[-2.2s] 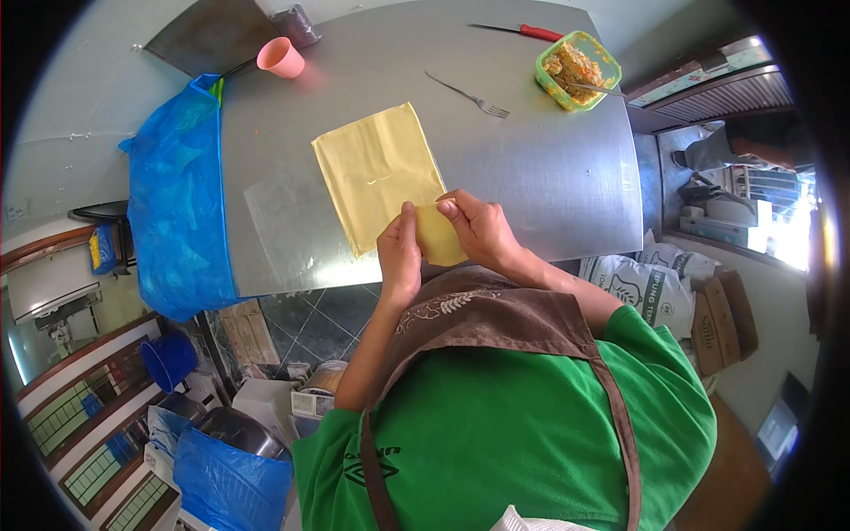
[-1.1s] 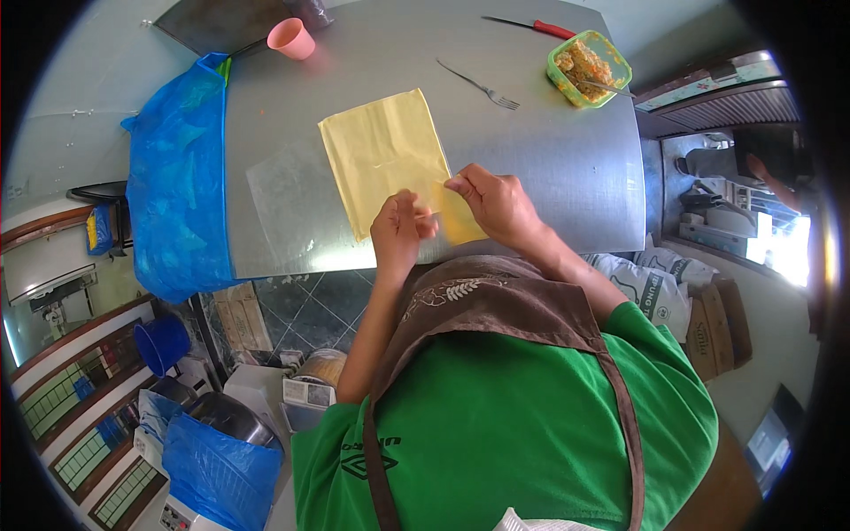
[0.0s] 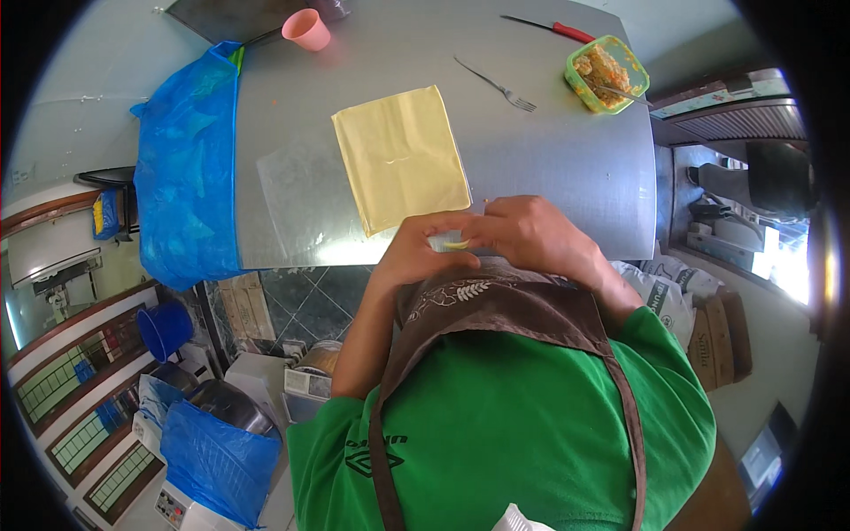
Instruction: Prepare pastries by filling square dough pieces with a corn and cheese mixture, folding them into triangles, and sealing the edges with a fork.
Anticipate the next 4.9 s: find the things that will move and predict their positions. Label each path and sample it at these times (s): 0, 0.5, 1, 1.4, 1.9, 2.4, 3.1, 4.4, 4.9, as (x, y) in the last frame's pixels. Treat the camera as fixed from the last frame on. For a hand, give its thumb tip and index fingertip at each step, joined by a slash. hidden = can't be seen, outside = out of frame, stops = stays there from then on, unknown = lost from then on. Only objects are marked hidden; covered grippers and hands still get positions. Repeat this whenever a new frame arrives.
small square dough piece: (456, 244) (469, 227) (462, 215) (478, 237) (474, 210) (480, 210) (483, 204) (502, 199) (509, 210)
left hand: (472, 250)/(474, 220) (466, 211)/(469, 209) (427, 187)/(441, 212) (482, 232)/(481, 196) (468, 204)/(468, 204) (448, 199)/(454, 191) (466, 180)/(469, 196) (474, 174)/(477, 171) (509, 200)/(513, 199)
right hand: (481, 235)/(467, 222) (483, 200)/(475, 214) (484, 181)/(491, 195) (473, 210)/(479, 196) (487, 184)/(492, 204) (494, 185)/(497, 197) (505, 179)/(501, 192) (522, 176)/(518, 178) (535, 179)/(515, 196)

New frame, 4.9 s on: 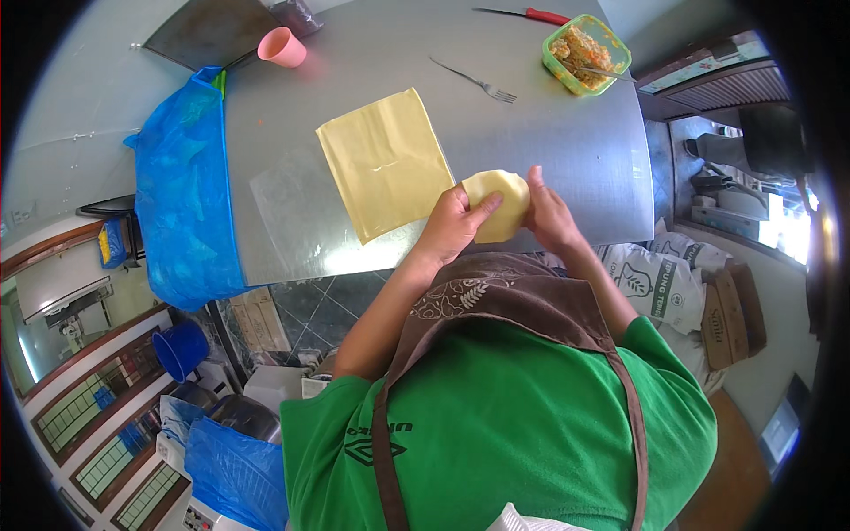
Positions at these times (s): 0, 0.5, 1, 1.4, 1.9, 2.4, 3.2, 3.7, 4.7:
small square dough piece: (497, 204) (509, 184) (523, 166) (520, 166) (531, 170) (520, 190) (531, 176) (535, 169) (535, 170)
left hand: (494, 195)/(500, 194) (484, 142)/(486, 167) (505, 186)/(509, 168) (506, 185)/(505, 154) (466, 125)/(505, 136) (531, 176)/(521, 166) (512, 132)/(501, 144) (538, 200)/(537, 182) (515, 177)/(515, 156)
right hand: (520, 171)/(502, 190) (540, 153)/(534, 168) (546, 188)/(553, 183) (541, 171)/(548, 177) (535, 159)/(549, 142) (552, 163)/(512, 170) (564, 159)/(560, 182) (554, 162)/(560, 149) (554, 158)/(562, 152)

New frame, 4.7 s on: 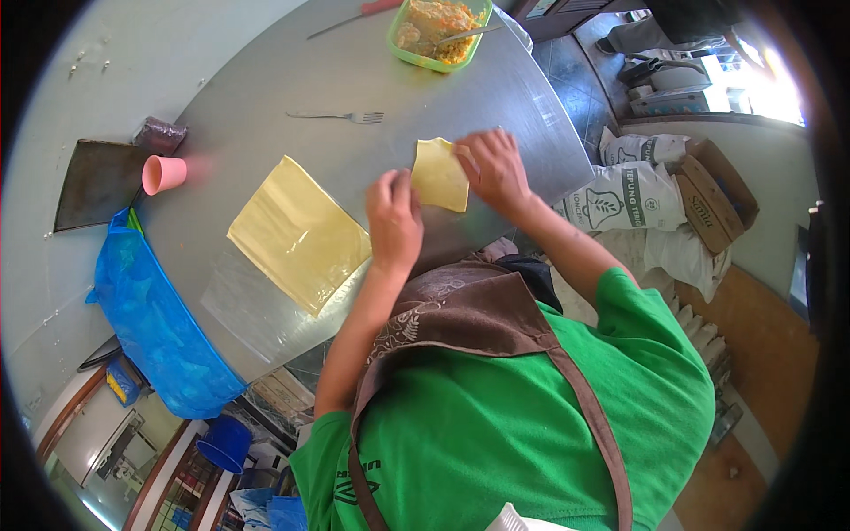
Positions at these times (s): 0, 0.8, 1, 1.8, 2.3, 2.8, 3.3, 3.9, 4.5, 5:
small square dough piece: (440, 175) (449, 176) (438, 198) (439, 185) (447, 175) stops
left hand: (423, 191)/(414, 170) (434, 172)/(426, 165) (428, 167)/(440, 172) (402, 150)/(406, 172) (420, 182)/(416, 174) (440, 210)/(439, 195) (445, 209)/(444, 197) (431, 209)/(426, 186) (424, 207)/(419, 179) (434, 217)/(428, 187)
right hand: (454, 153)/(460, 143) (467, 154)/(462, 151) (469, 151)/(431, 173) (461, 143)/(465, 158) (482, 174)/(486, 166) (467, 210)/(458, 202) (472, 212)/(463, 198) (483, 191)/(476, 164) (464, 207)/(475, 163) (463, 195)/(468, 150)

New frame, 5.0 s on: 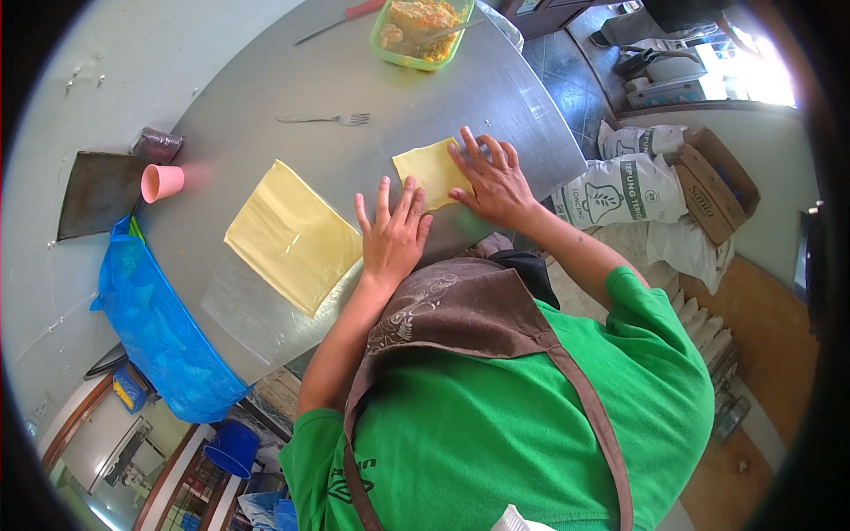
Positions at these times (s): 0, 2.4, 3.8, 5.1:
metal spoon: (453, 29) (426, 27) (432, 29) (468, 30)
left hand: (426, 214)/(419, 184) (85, 71)/(112, 26) (396, 62)/(383, 61) (395, 64)/(382, 60)
right hand: (454, 191)/(457, 145) (451, 19)/(447, 14) (446, 21)/(441, 15) (465, 15)/(471, 13)

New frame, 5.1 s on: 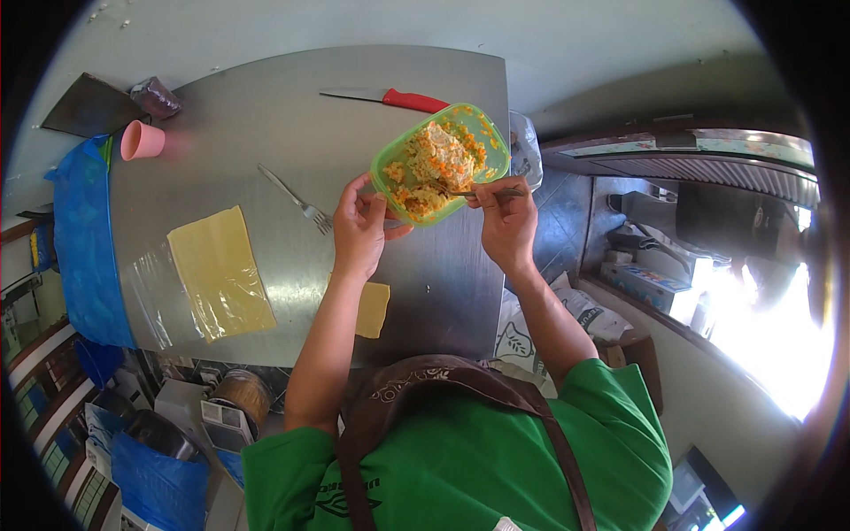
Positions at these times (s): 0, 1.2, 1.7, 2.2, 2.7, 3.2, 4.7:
metal spoon: (475, 194) (483, 189) (485, 193) (426, 290) (399, 305) (394, 314) (389, 345)
left hand: (384, 192)/(379, 173) (356, 232)/(356, 222) (295, 301)/(296, 294) (333, 332)/(330, 313) (329, 333)/(325, 316) stops
right hand: (481, 186)/(488, 186) (502, 176)/(510, 177) (507, 184)/(514, 184) (456, 288)/(468, 283) (422, 318)/(429, 320) (410, 325)/(418, 332) (407, 356)/(410, 360)

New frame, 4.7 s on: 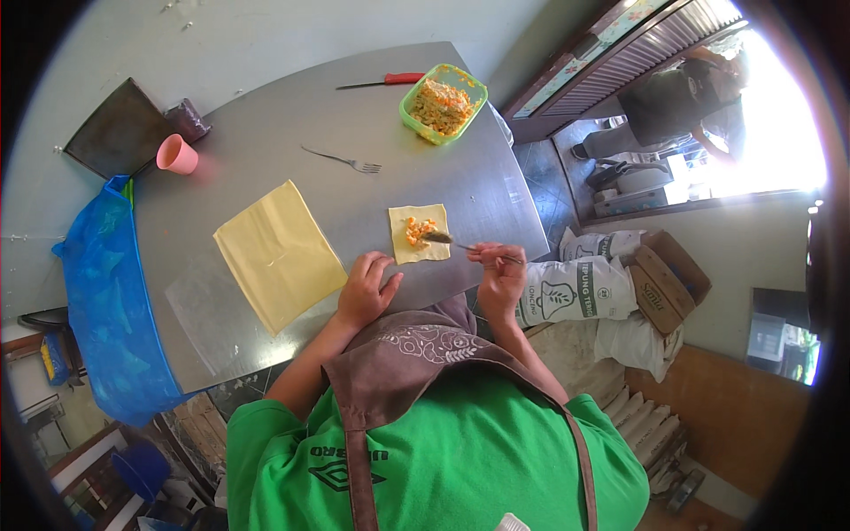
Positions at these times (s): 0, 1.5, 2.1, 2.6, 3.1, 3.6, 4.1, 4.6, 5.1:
metal spoon: (465, 247) (475, 225) (468, 130) (477, 207) (460, 213) (448, 228) (468, 223) (449, 235) (434, 249)
right hand: (484, 251)/(488, 250) (499, 220)/(506, 216) (487, 129)/(488, 129) (502, 203)/(507, 199) (485, 211)/(489, 208) (468, 227)/(471, 222) (483, 232)/(483, 228) (470, 242)/(468, 241) (458, 256)/(455, 255)

